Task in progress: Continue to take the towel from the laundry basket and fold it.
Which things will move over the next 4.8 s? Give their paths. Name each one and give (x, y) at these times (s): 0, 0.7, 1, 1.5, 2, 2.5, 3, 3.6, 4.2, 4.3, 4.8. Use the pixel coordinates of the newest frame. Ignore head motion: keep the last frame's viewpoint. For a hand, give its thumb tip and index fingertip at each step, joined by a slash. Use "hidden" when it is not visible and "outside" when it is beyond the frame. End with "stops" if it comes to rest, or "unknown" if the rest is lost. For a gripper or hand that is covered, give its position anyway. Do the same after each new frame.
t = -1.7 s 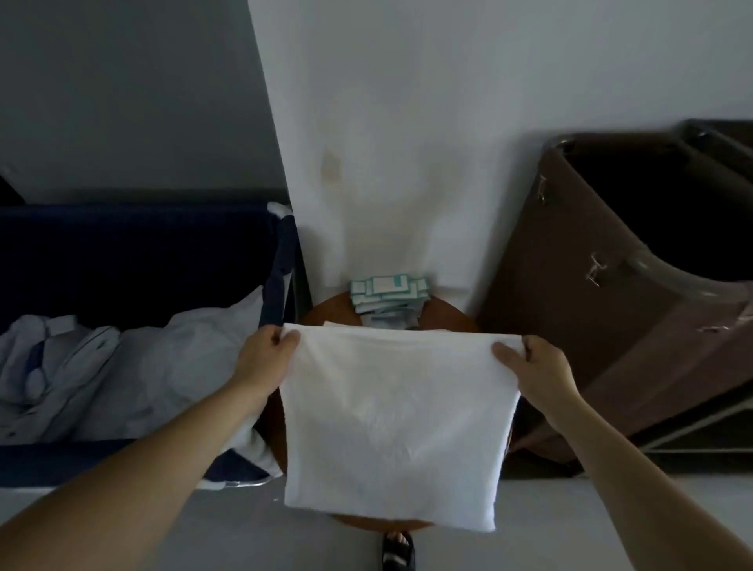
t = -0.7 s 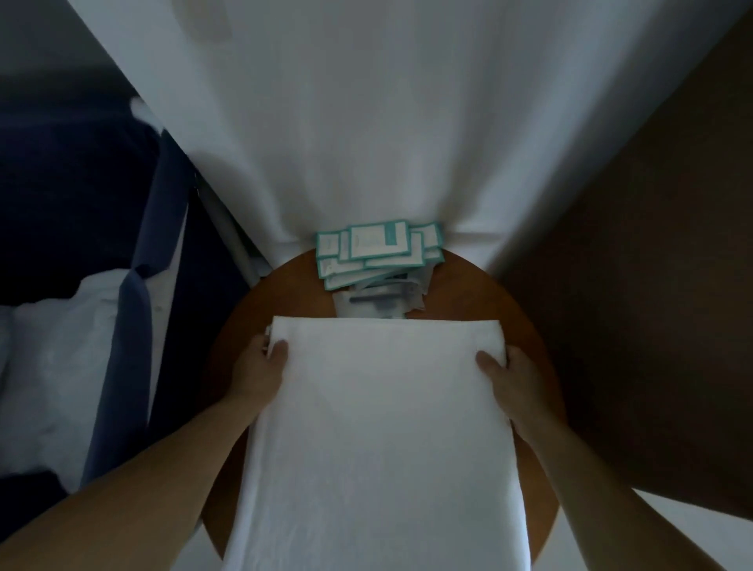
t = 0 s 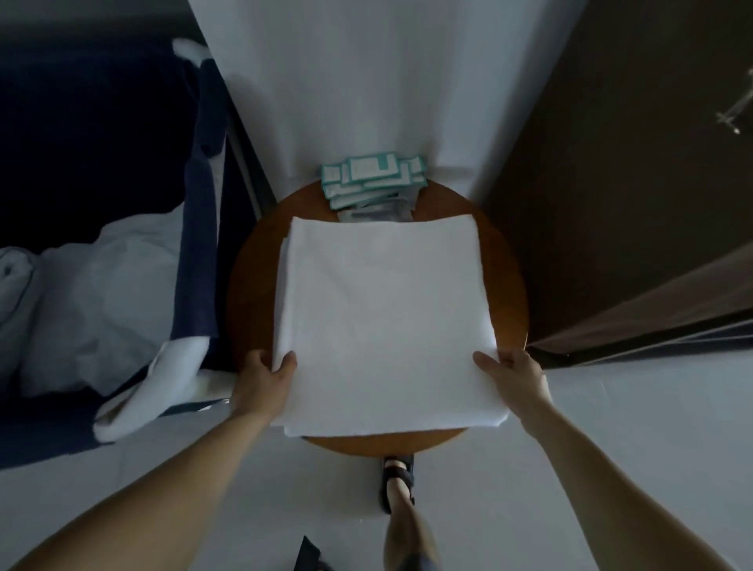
white towel: (388, 326) (388, 325) (387, 326) (387, 324) (388, 315) (396, 192) (387, 329) (387, 332) stops
left hand: (291, 352)/(269, 358) (293, 384)/(272, 392) (299, 367)/(272, 377) (311, 360)/(284, 370) (312, 345)/(297, 350) (273, 205)/(268, 202) (291, 366)/(283, 372) (290, 375)/(282, 388) (290, 379)/(285, 387) (290, 385)/(283, 394) (343, 372)/(330, 327)
right hand: (476, 355)/(489, 358) (478, 371)/(493, 385) (462, 376)/(487, 382) (459, 343)/(468, 356) (471, 328)/(482, 323) (521, 170)/(530, 161) (475, 337)/(487, 343) (479, 354)/(491, 367) (479, 357)/(487, 362) (479, 353)/(488, 357) (425, 351)/(440, 312)

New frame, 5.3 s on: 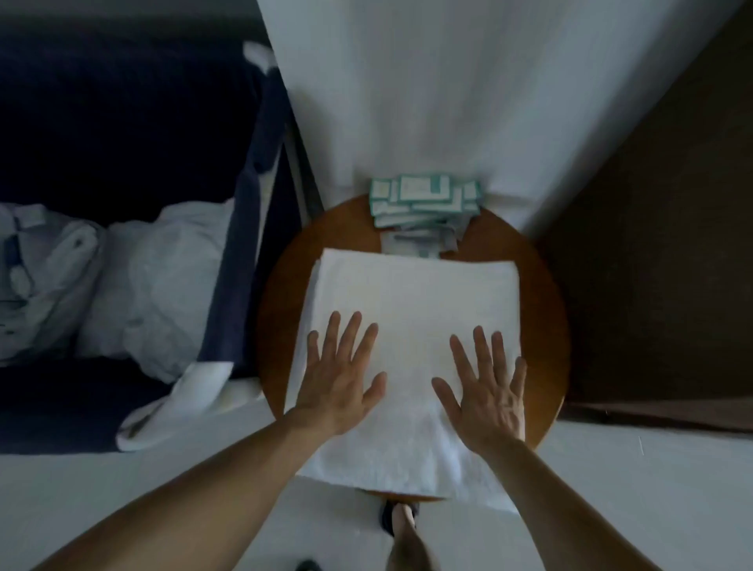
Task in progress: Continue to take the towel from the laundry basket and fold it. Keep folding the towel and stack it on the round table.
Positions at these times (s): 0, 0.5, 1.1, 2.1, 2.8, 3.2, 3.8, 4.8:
white towel: hidden (228, 267) (228, 267) (162, 224) (151, 100) outside (442, 156) (478, 190)
left hand: (382, 371)/(369, 325) (165, 244)/(140, 207) (135, 261)/(144, 244) (99, 186)/(110, 146) outside unknown
right hand: (438, 375)/(458, 335) (218, 213)/(233, 157) (164, 305)/(200, 249) (54, 121)/(96, 120) outside outside outside unknown

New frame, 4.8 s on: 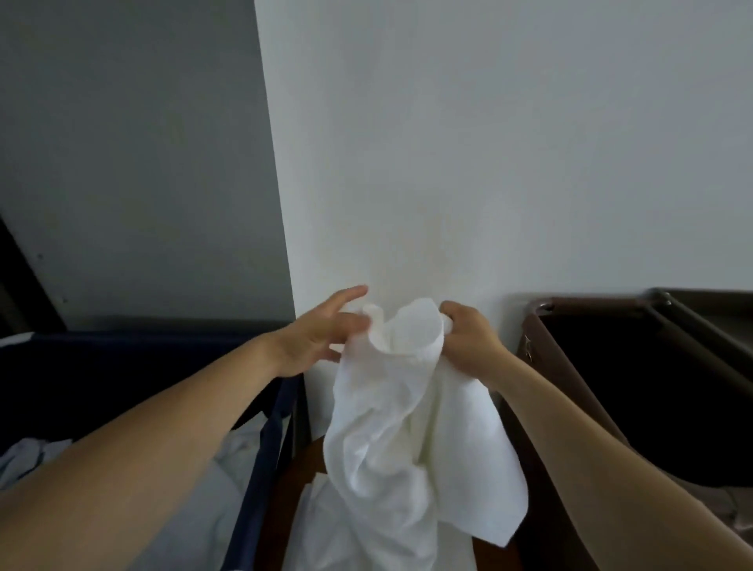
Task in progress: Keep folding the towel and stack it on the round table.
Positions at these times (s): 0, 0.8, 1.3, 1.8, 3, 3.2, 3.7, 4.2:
white towel: (406, 436) (402, 471) (376, 467) (406, 474) (397, 469) (394, 468) (392, 465) (402, 443)
left hand: (380, 325)/(379, 299) (360, 394)/(367, 385) (367, 370)/(365, 369) (424, 418)/(426, 386) (421, 348)/(413, 365) (410, 346)/(408, 363) (417, 355)/(418, 359) (375, 374)/(381, 385)
right hand: (426, 335)/(438, 336) (432, 397)/(431, 384) (421, 424)/(416, 401) (412, 387)/(424, 374) (427, 346)/(432, 324) (428, 343)/(439, 339) (436, 331)/(436, 297) (475, 281)/(476, 259)

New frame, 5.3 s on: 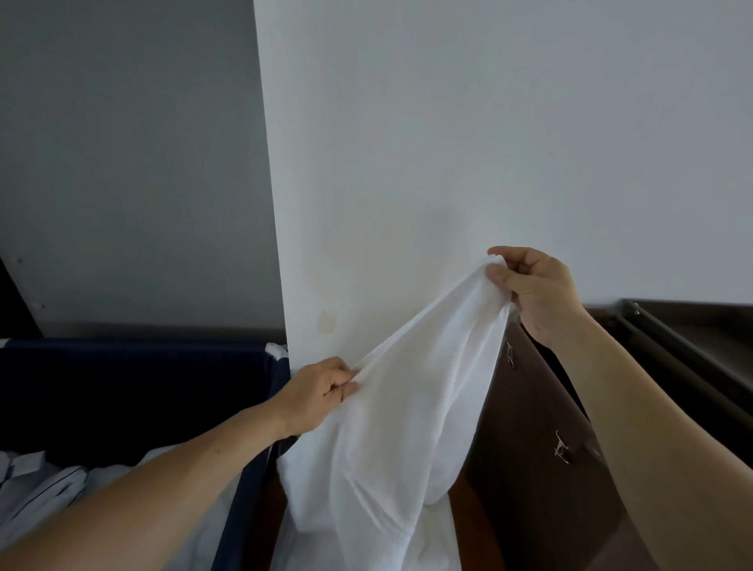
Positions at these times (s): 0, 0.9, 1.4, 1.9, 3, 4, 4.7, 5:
white towel: (394, 436) (395, 424) (394, 455) (407, 429) (411, 429) (377, 435) (400, 426) (399, 426)
left hand: (357, 382)/(360, 388) (338, 383)/(334, 397) (420, 339)/(399, 358) (368, 380)/(350, 395) (387, 378)/(377, 400) (369, 337)/(359, 352) (341, 364)/(329, 380) (314, 359)/(306, 374)
right hand: (487, 271)/(488, 254) (524, 264)/(533, 232) (423, 357)/(409, 343) (481, 307)/(470, 292) (468, 300)/(461, 288) (427, 356)/(418, 295) (459, 321)/(452, 311) (467, 320)/(462, 309)

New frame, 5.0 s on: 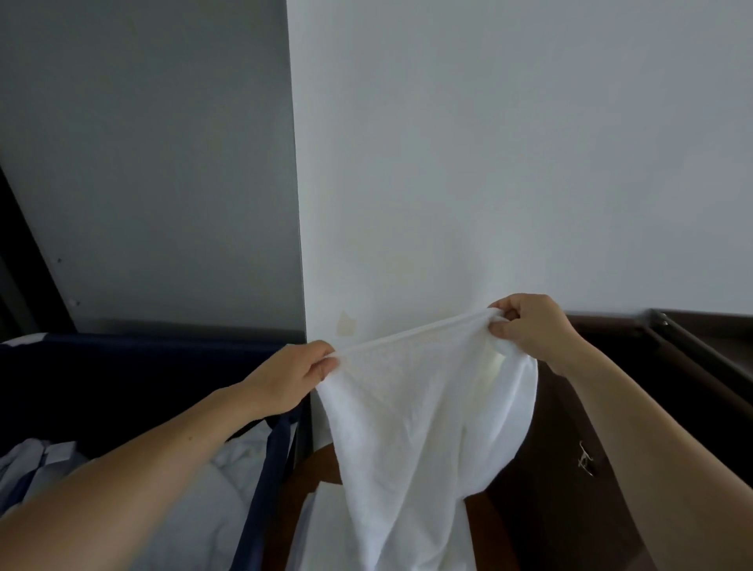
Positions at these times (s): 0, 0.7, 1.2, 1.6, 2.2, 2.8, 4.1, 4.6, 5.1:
white towel: (421, 430) (422, 448) (415, 464) (411, 463) (407, 375) (405, 352) (387, 353) (389, 349) (356, 357)
left hand: (340, 360)/(330, 375) (414, 305)/(406, 339) (411, 328)/(420, 354) (409, 346)/(400, 362) (409, 213)/(422, 216) (374, 166)/(376, 168) (293, 170)/(298, 179) (256, 163)/(259, 172) (251, 163)/(254, 170)
right hand: (491, 326)/(486, 315) (440, 310)/(443, 297) (424, 342)/(407, 344) (430, 336)/(411, 345) (423, 304)/(403, 271) (469, 323)/(468, 273) (535, 254)/(551, 267) (532, 205)/(530, 212) (566, 178)/(558, 183)

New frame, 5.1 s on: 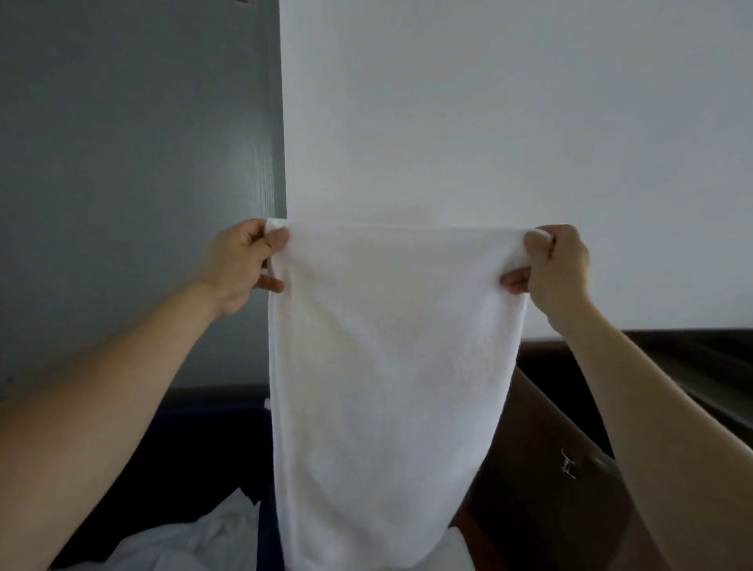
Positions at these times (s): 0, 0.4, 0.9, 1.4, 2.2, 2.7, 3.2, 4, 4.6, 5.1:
white towel: (388, 394) (403, 406) (416, 374) (436, 351) outside outside outside outside stops
left hand: (282, 232)/(286, 237) (287, 243)/(292, 248) (310, 224)/(311, 226) (308, 235)/(314, 239) outside (328, 524)/(329, 534) (332, 524)/(333, 527) outside outside outside
right hand: (536, 239)/(530, 242) (518, 255)/(518, 248) (510, 236)/(510, 231) (543, 248)/(545, 242) outside (491, 529)/(491, 535) (463, 530)/(464, 539) outside outside outside

